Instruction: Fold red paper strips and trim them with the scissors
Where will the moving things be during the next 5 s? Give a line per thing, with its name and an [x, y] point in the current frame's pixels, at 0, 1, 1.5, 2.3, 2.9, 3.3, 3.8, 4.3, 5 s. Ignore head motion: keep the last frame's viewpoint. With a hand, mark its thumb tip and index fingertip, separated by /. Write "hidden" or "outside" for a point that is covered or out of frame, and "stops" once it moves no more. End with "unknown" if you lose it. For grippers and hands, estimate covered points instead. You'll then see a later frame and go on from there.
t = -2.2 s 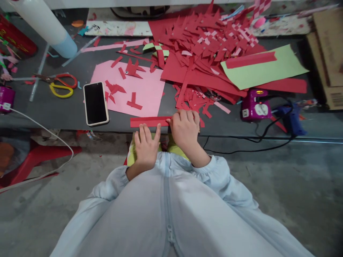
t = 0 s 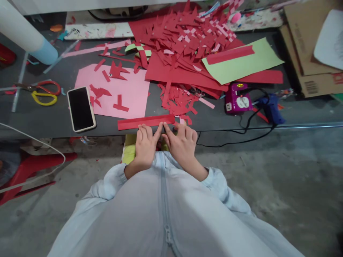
left hand: [151, 137]/[161, 123] [152, 137]/[165, 122] [151, 137]/[158, 124] [150, 140]/[151, 125] [143, 146]/[141, 131] [130, 145]/[126, 131] [128, 145]/[126, 131] [131, 145]/[132, 130] [152, 143]/[156, 129]
right hand: [164, 136]/[165, 124] [167, 135]/[171, 124] [163, 135]/[167, 124] [179, 123]/[178, 120] [168, 128]/[170, 131] [167, 128]/[169, 130] [166, 125]/[169, 129] stops

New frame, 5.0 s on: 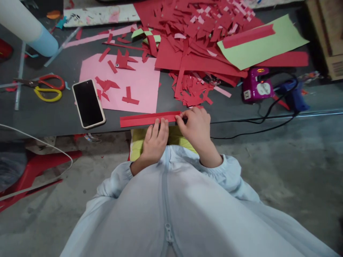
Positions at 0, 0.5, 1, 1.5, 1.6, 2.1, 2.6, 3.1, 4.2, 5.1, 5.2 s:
left hand: [163, 136]/[168, 122] [168, 134]/[177, 120] [169, 133]/[179, 120] [170, 136]/[178, 122] [170, 136]/[176, 122] [151, 136]/[150, 122] [141, 140]/[140, 124] [141, 139]/[139, 124] [139, 140]/[137, 125] stops
right hand: [177, 116]/[180, 120] [190, 117]/[188, 123] [186, 123]/[186, 128] [183, 127]/[180, 124] [183, 128]/[179, 121] [182, 127]/[179, 120] [175, 121]/[178, 115] [175, 115]/[179, 120] stops

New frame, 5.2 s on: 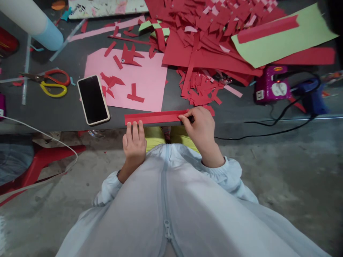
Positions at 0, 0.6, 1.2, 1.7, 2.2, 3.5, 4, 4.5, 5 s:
left hand: [141, 136]/[140, 122] [142, 136]/[140, 122] [142, 137]/[140, 122] [142, 137]/[140, 122] [143, 138]/[145, 122] [147, 138]/[151, 122] [150, 137]/[154, 120] [144, 136]/[141, 119] [142, 141]/[141, 127]
right hand: [181, 115]/[185, 120] [179, 114]/[182, 119] [178, 114]/[182, 119] [178, 113]/[182, 119] [184, 114]/[188, 117] [195, 128]/[187, 116] [161, 120]/[161, 115] [163, 120]/[162, 121] [165, 127]/[159, 122]

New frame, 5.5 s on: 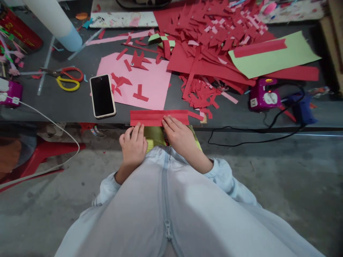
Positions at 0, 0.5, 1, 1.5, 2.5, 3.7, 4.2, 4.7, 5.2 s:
long folded red paper strip: [159, 118] [159, 118] [159, 118] [159, 118] [160, 113] [170, 113] stops
left hand: [144, 138]/[142, 126] [144, 140]/[143, 127] [144, 140]/[143, 128] [143, 142]/[143, 130] [150, 130]/[148, 117] [156, 131]/[155, 118] [154, 128]/[150, 116] [153, 129]/[152, 115] [151, 130]/[150, 117]
right hand: [168, 130]/[161, 122] [168, 132]/[161, 122] [168, 132]/[161, 122] [167, 130]/[161, 122] [159, 115]/[161, 116] [163, 114]/[163, 114] [164, 115]/[157, 114] [164, 117]/[157, 117] [157, 114]/[152, 115]

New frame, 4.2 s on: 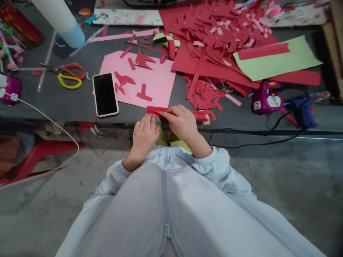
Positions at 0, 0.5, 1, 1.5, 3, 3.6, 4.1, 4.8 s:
left hand: [157, 128]/[153, 116] [156, 129]/[156, 115] [154, 130]/[154, 117] [154, 130]/[153, 118] [150, 129]/[149, 115] [153, 133]/[156, 116] [156, 129]/[155, 113] [156, 132]/[157, 117]
right hand: [168, 116]/[160, 114] [167, 117]/[160, 117] [161, 114]/[155, 115] [160, 117]/[154, 116] [161, 116]/[156, 116] [160, 117]/[157, 118] [160, 117]/[157, 118] [169, 118]/[164, 119]

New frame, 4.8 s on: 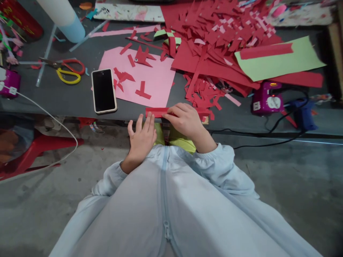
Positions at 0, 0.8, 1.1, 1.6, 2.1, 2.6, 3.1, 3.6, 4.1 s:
left hand: [154, 130]/[155, 115] [154, 130]/[155, 114] [160, 130]/[161, 113] [150, 130]/[149, 115] [155, 129]/[155, 114] [158, 129]/[158, 115] [159, 129]/[161, 116] [165, 128]/[167, 115] [156, 125]/[154, 114]
right hand: [167, 116]/[162, 117] [167, 118]/[162, 118] [166, 118]/[163, 118] [167, 117]/[162, 118] [166, 117]/[161, 118] [176, 116]/[171, 117] [179, 118]/[173, 119] stops

